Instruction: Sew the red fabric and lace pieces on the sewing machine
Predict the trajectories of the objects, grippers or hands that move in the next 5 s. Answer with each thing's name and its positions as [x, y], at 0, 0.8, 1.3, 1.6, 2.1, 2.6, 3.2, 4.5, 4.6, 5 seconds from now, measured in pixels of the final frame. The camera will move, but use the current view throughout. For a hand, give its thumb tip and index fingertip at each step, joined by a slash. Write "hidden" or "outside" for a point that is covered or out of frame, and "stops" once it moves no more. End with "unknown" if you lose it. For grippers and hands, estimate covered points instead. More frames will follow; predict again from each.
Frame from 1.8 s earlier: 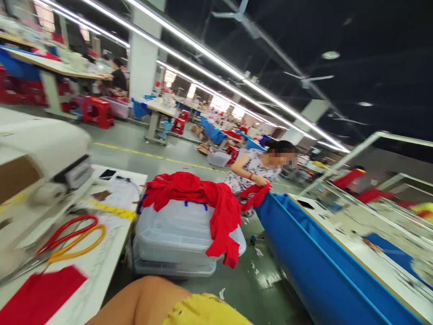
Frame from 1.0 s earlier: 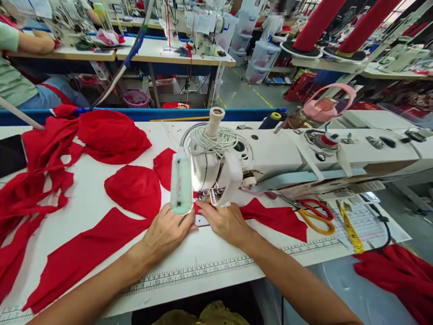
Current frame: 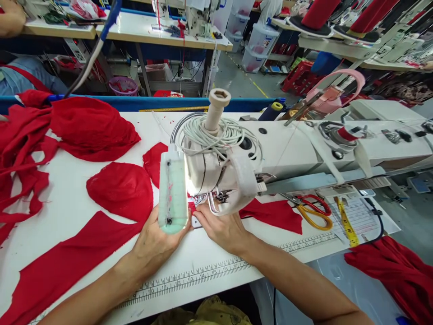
right hand: [198, 210]/[201, 212] [199, 207]/[201, 208] [200, 208]/[197, 207] [201, 205]/[199, 205] [208, 208]/[194, 201] [205, 210]/[194, 202] [204, 214]/[194, 209] [208, 214]/[195, 204] stops

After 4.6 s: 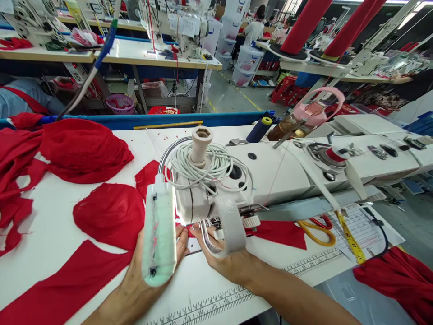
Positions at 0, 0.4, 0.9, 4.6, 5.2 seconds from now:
red fabric piece with a narrow middle and wide ends: [189, 230] [190, 229] [188, 230] [180, 225] [190, 231]
right hand: [204, 236]/[191, 227] [203, 235]/[188, 227] [205, 234]/[191, 224] [202, 234]/[192, 231] [202, 238]/[195, 234]

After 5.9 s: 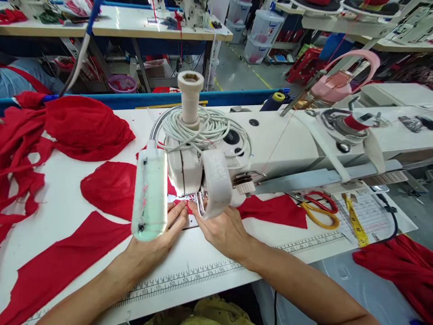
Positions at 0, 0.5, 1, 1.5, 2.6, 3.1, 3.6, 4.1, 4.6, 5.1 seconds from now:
red fabric piece with a narrow middle and wide ends: [189, 208] [187, 206] [188, 206] [188, 208] [185, 212] [183, 210] [182, 210] [186, 211] [188, 218] [184, 224]
left hand: [170, 224]/[186, 210] [170, 225]/[186, 210] [168, 226]/[187, 211] [169, 226]/[186, 211] [163, 188]/[167, 180] unknown
right hand: [202, 211]/[191, 201] [197, 213]/[194, 211] [198, 210]/[191, 202] [197, 210]/[191, 200] [196, 215]/[189, 205] [197, 214]/[190, 206] [197, 213]/[192, 209] [196, 214]/[192, 209] [197, 213]/[194, 210] [199, 214]/[199, 216]

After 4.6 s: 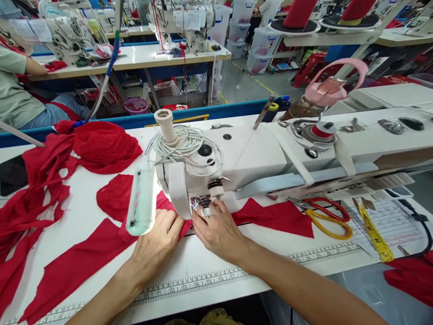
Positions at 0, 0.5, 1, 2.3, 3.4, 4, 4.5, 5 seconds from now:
red fabric piece with a narrow middle and wide ends: [187, 224] [183, 230] [171, 213] [190, 221] [187, 216] [193, 212] [191, 221] [190, 226]
left hand: [169, 223]/[183, 219] [171, 226]/[186, 217] [171, 226]/[184, 221] [174, 226]/[188, 212] [162, 222]/[183, 211] [169, 223]/[186, 209] [178, 215]/[185, 211] [178, 219]/[187, 215]
right hand: [195, 220]/[193, 217] [198, 220]/[199, 222] [198, 221]/[200, 225] [201, 217]/[203, 224] [200, 218]/[193, 217] [227, 235]/[226, 218] [213, 227]/[189, 222] [207, 234]/[190, 232]

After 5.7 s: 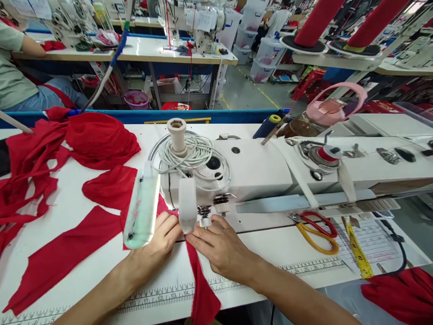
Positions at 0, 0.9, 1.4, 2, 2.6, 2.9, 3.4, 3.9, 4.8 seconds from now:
red fabric piece with a narrow middle and wide ends: [187, 239] [188, 240] [185, 238] [186, 239] [187, 236] [184, 228] [186, 235] [186, 240] [185, 245]
left hand: [168, 227]/[186, 224] [165, 231]/[179, 225] [170, 236]/[185, 229] [165, 235]/[184, 228] [164, 221]/[184, 213] [153, 225]/[173, 217] [169, 223]/[182, 220] [167, 222]/[184, 219] [171, 224]/[185, 220]
right hand: [202, 239]/[187, 235] [221, 268]/[207, 264] [190, 261]/[188, 248] [197, 238]/[189, 242] [204, 232]/[188, 229] [228, 250]/[226, 262] [204, 241]/[187, 243] [204, 237]/[185, 236] [203, 240]/[184, 233]

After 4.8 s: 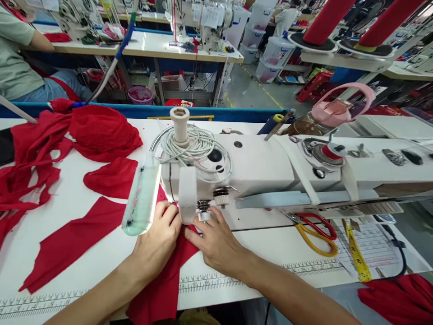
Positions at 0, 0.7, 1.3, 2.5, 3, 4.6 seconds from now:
red fabric piece with a narrow middle and wide ends: [183, 239] [176, 230] [177, 227] [160, 198] [159, 197] [133, 186]
left hand: [170, 218]/[184, 215] [176, 223]/[183, 217] [172, 215]/[182, 211] [168, 220]/[182, 216] [175, 222]/[184, 221] [167, 202]/[173, 200]
right hand: [201, 236]/[183, 228] [200, 243]/[181, 240] [204, 235]/[183, 228] [204, 232]/[184, 221] [205, 229]/[185, 222] [201, 208]/[201, 213]

